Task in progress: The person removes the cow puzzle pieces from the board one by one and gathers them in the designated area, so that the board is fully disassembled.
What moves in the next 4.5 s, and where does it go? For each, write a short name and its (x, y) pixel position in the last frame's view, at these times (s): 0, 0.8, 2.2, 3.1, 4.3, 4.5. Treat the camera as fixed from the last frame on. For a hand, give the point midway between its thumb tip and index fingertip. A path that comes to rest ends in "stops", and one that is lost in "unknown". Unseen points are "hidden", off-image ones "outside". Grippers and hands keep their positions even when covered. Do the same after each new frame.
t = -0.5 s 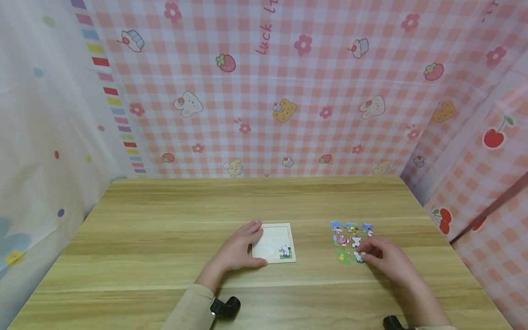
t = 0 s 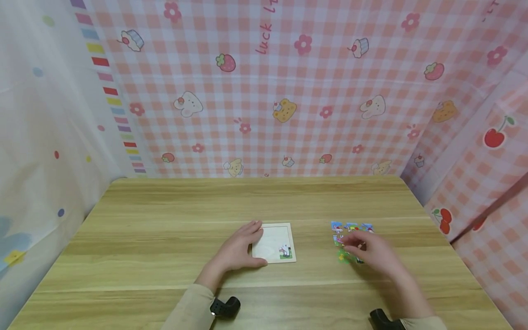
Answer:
cow puzzle corner piece with green grass: (285, 252) (285, 252) (285, 252) (285, 252) (317, 250) (329, 251)
right hand: (337, 243) (291, 243) (281, 250) (282, 247) (312, 241) (324, 241)

